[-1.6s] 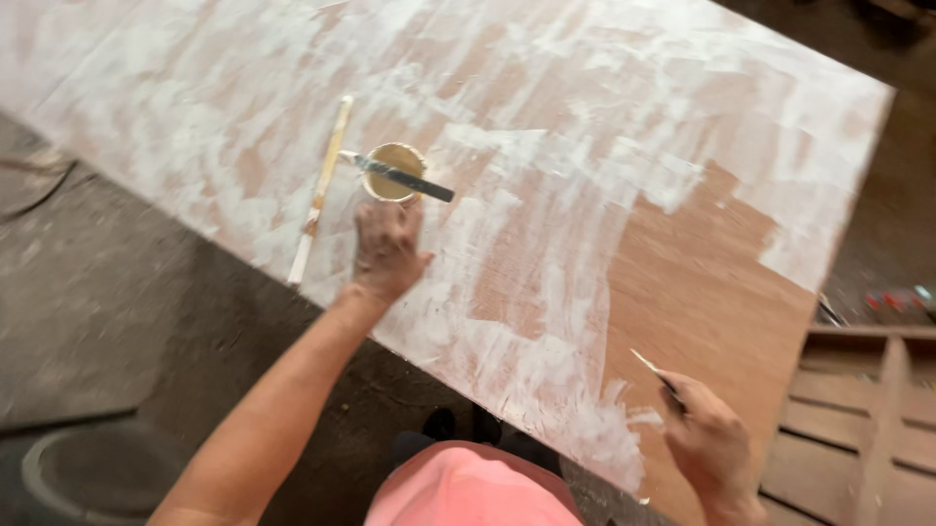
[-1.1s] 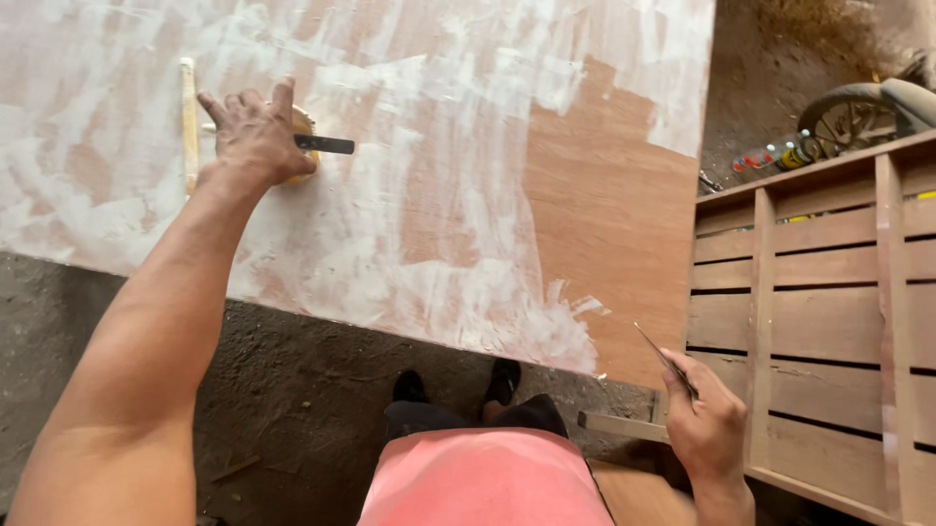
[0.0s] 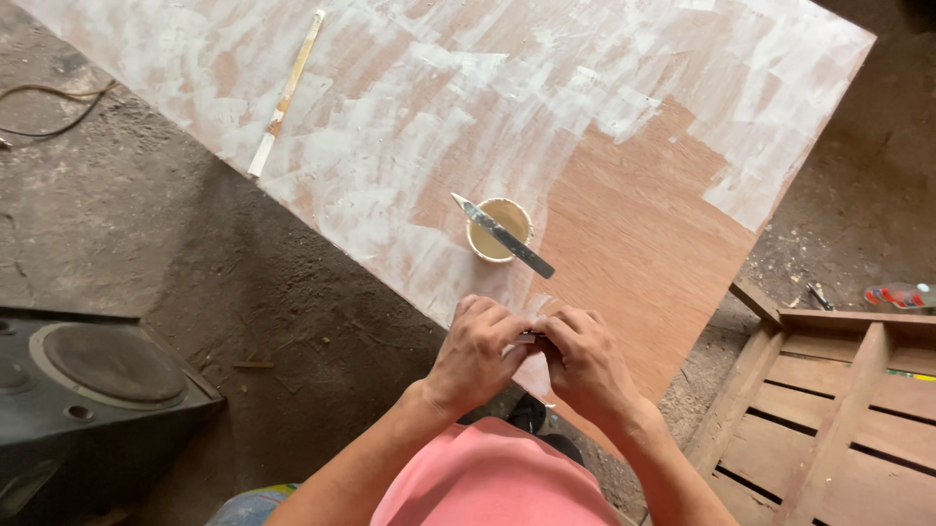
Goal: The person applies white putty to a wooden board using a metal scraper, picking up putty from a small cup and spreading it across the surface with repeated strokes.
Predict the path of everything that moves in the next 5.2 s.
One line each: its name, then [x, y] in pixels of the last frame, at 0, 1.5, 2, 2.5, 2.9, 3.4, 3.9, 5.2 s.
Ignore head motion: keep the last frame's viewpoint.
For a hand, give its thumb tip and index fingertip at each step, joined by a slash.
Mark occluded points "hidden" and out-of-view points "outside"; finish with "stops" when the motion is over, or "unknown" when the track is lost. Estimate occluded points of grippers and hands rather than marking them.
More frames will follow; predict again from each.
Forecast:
small paper cup of putty: [499, 231] [511, 230] [516, 230] [521, 226] [532, 222] stops
dark-handled knife: [503, 235] [547, 249] [552, 240] [582, 236] [568, 210] [568, 210] [535, 229] [527, 229]
square metal scraper: [529, 336] [404, 216] stops
left hand: [536, 345]/[531, 330] [527, 270]/[495, 196] [521, 265]/[504, 184] [560, 283]/[495, 215] [533, 271]/[531, 188] [529, 263]/[526, 186] [531, 263]/[529, 186] [523, 279]/[521, 187]
right hand: [539, 340]/[536, 328] [577, 285]/[578, 267] [587, 256]/[579, 245] [609, 262]/[608, 256] [603, 231]/[598, 211] [602, 233]/[595, 216] [563, 258]/[560, 236] [552, 259]/[553, 255]

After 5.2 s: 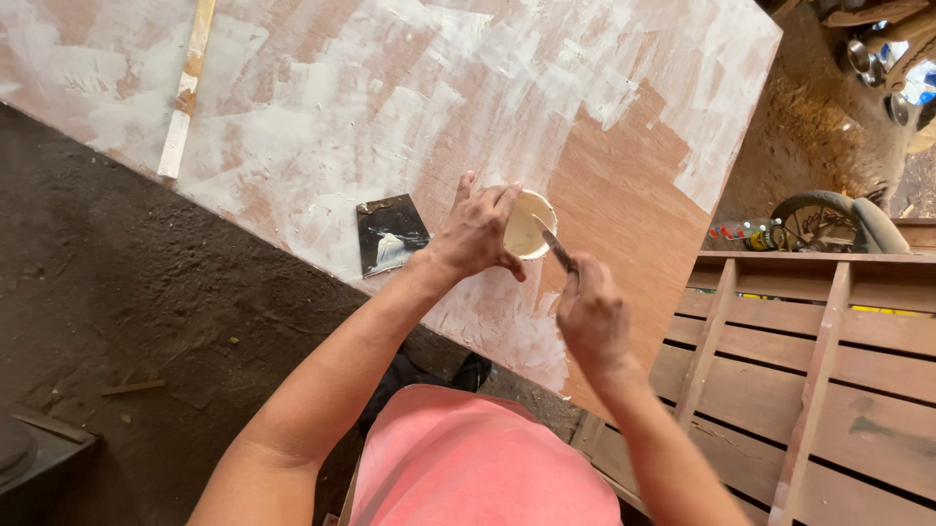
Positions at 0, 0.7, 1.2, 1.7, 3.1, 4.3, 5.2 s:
small paper cup of putty: [528, 224] [521, 226] [519, 233] [520, 232] [507, 221] [506, 232] [508, 240]
dark-handled knife: [556, 247] [576, 263] [581, 263] [562, 265] [552, 256] [560, 263] [579, 271]
left hand: [525, 286]/[513, 182] [526, 284]/[511, 186] [524, 280]/[505, 187] [524, 280]/[511, 191] [513, 263]/[494, 185] [496, 263]/[509, 191] [494, 278]/[518, 201]
right hand: [569, 270]/[566, 265] [577, 278]/[579, 268] [580, 272]/[583, 266] [585, 272]/[581, 271] [554, 271]/[556, 273] [533, 268]/[538, 265] [582, 282]/[584, 276]

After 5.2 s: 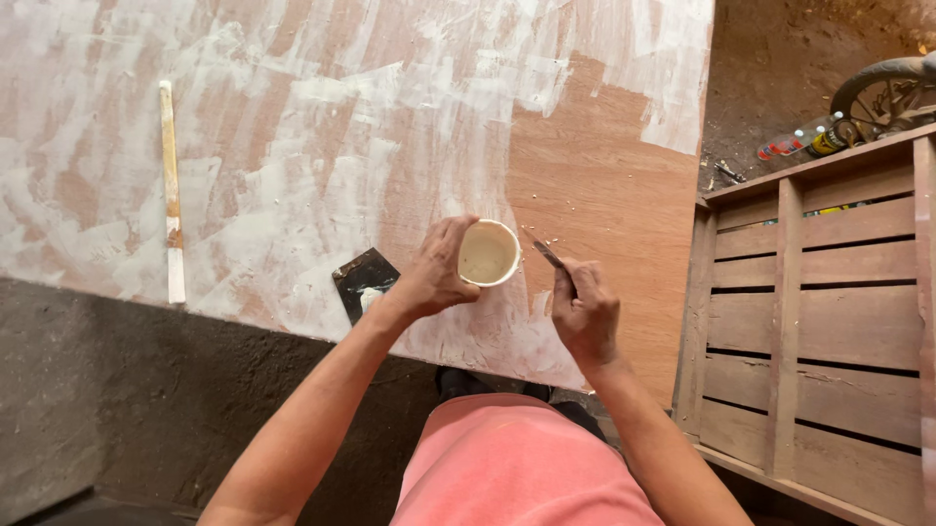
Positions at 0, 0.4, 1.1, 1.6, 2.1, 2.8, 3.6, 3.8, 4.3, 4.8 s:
small paper cup of putty: [487, 253] [495, 256] [494, 242] [391, 171] [340, 183] stops
dark-handled knife: [553, 260] [579, 258] [513, 222] [622, 233] [623, 248] [700, 308] [808, 353] [821, 362] [849, 379] [800, 379]
square metal scraper: [364, 282] [364, 282] [364, 282] [364, 282] [376, 262] [280, 268] [703, 275] [542, 191] [738, 220] [762, 194]
left hand: [477, 295]/[474, 217] [531, 294]/[467, 234] [512, 283]/[466, 211] [422, 198]/[344, 134] [371, 278]/[342, 240] [295, 274]/[300, 280] [629, 271]/[624, 270] [520, 217]/[514, 225] [674, 224]/[656, 236] [708, 206]/[676, 214]
right hand: [560, 269]/[559, 263] [604, 275]/[602, 263] [539, 226]/[536, 211] [639, 259]/[642, 252] [639, 274]/[640, 265] [722, 333]/[719, 329] [817, 382]/[815, 376] [829, 390]/[827, 385] [846, 406]/[842, 404] [803, 405]/[802, 403]

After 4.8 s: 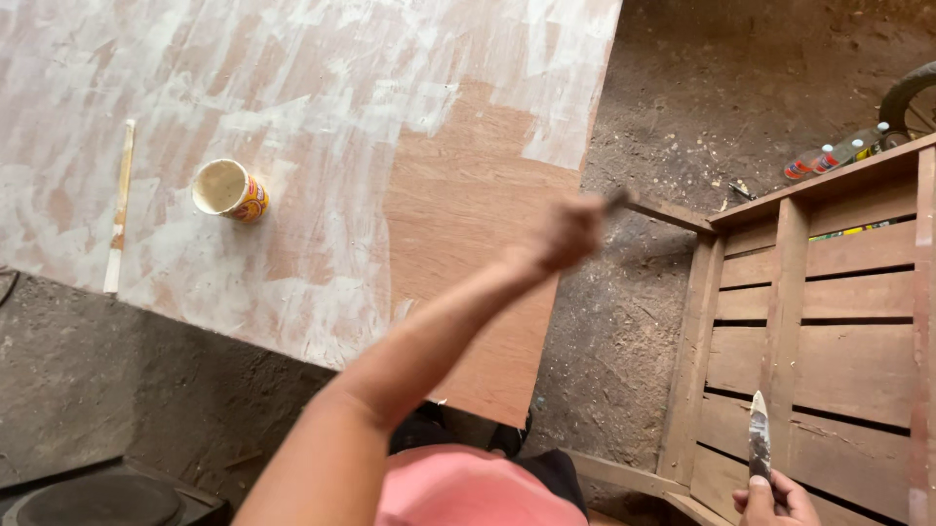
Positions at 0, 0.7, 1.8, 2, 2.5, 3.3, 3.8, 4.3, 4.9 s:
small paper cup of putty: [230, 191] [230, 191] [206, 175] [254, 190] [362, 277] stops
dark-handled knife: [759, 441] [681, 357] [163, 151] [211, 156] [323, 248] [319, 293] [301, 310] [322, 290] [320, 280]
square metal scraper: [614, 202] [561, 254] outside [4, 291] [144, 242] [205, 243] [211, 244] [207, 249] [200, 254]
left hand: [585, 218]/[553, 226] [556, 260]/[550, 270] [43, 330]/[44, 325] [75, 316]/[82, 314] [205, 265]/[217, 262] [257, 258]/[271, 255] [260, 260]/[271, 261] [261, 258]/[269, 264] [254, 260]/[263, 270]
right hand: [755, 475]/[759, 472] [677, 396]/[680, 382] [183, 206]/[188, 135] [216, 214]/[240, 147] [317, 282]/[336, 251] [322, 323]/[321, 304] [315, 329]/[312, 311] [325, 321]/[322, 303] [329, 306]/[331, 289]

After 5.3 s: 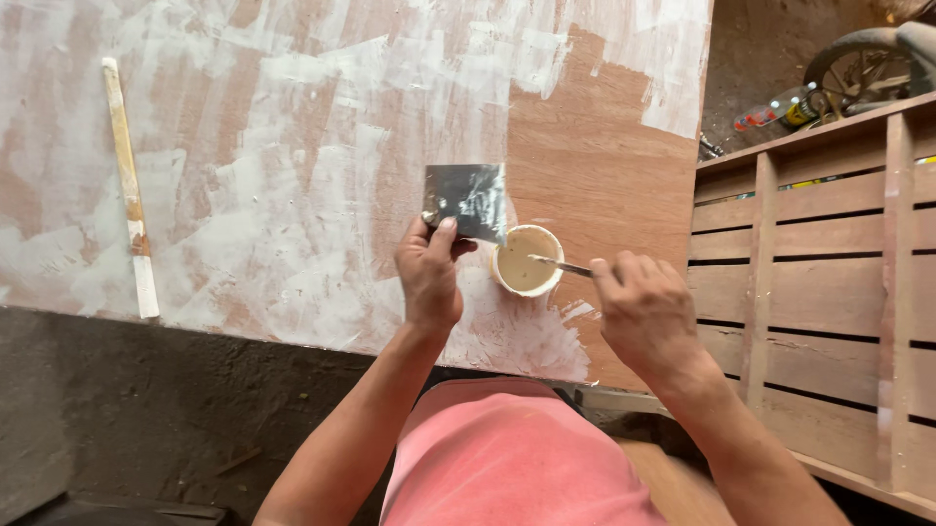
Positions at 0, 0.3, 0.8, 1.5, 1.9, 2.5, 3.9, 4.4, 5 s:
small paper cup of putty: [528, 262] [528, 262] [528, 262] [528, 262] [528, 262] [528, 262] [528, 262] [546, 255] [590, 220]
dark-handled knife: [570, 267] [549, 258] [558, 274] [569, 294] [582, 290] [611, 210] [631, 287] [577, 260] [617, 248]
square metal scraper: [465, 202] [510, 190] [580, 202] [544, 188] [498, 199] [458, 218] [411, 249] [401, 239] [401, 239]
left hand: [447, 216]/[458, 217] [483, 198]/[501, 204] [557, 206]/[562, 216] [518, 195]/[528, 208] [482, 213]/[490, 213] [436, 236]/[444, 231] [392, 254]/[376, 241] [559, 290]/[520, 226] [586, 247]/[584, 196]
right hand: [608, 279]/[599, 261] [584, 278]/[579, 264] [620, 299]/[614, 282] [594, 301]/[596, 296] [610, 303]/[612, 295] [637, 226]/[636, 220] [654, 311]/[660, 286] [613, 273]/[605, 257] [630, 256]/[632, 249]

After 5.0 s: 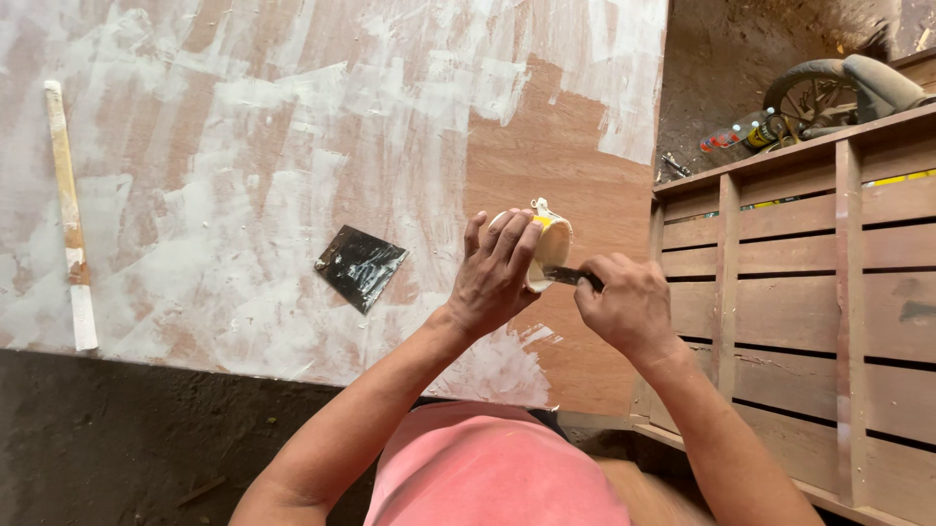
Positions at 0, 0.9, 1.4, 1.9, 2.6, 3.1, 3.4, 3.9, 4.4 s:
small paper cup of putty: [544, 245] [485, 161] [472, 188] [433, 215] [282, 155] stops
dark-handled knife: [567, 275] [574, 179] [604, 209] [606, 266] [265, 122] [300, 140] stops
square metal scraper: [360, 267] [360, 267] [360, 267] [360, 267] [360, 267] [378, 279] [540, 247] [572, 148] [515, 240]
left hand: [540, 271]/[535, 223] [502, 200]/[454, 144] [495, 225]/[444, 167] [463, 245]/[406, 187] [268, 217]/[193, 183] [273, 287]/[242, 266] [339, 301]/[306, 273] [370, 285]/[289, 227] [339, 263]/[278, 225]
right hand: [582, 281]/[585, 273] [593, 193]/[588, 188] [623, 231]/[618, 209] [635, 289]/[624, 273] [331, 151]/[325, 138] [372, 276]/[370, 239] [552, 234]/[552, 221] [582, 142]/[583, 124] [542, 241]/[521, 229]

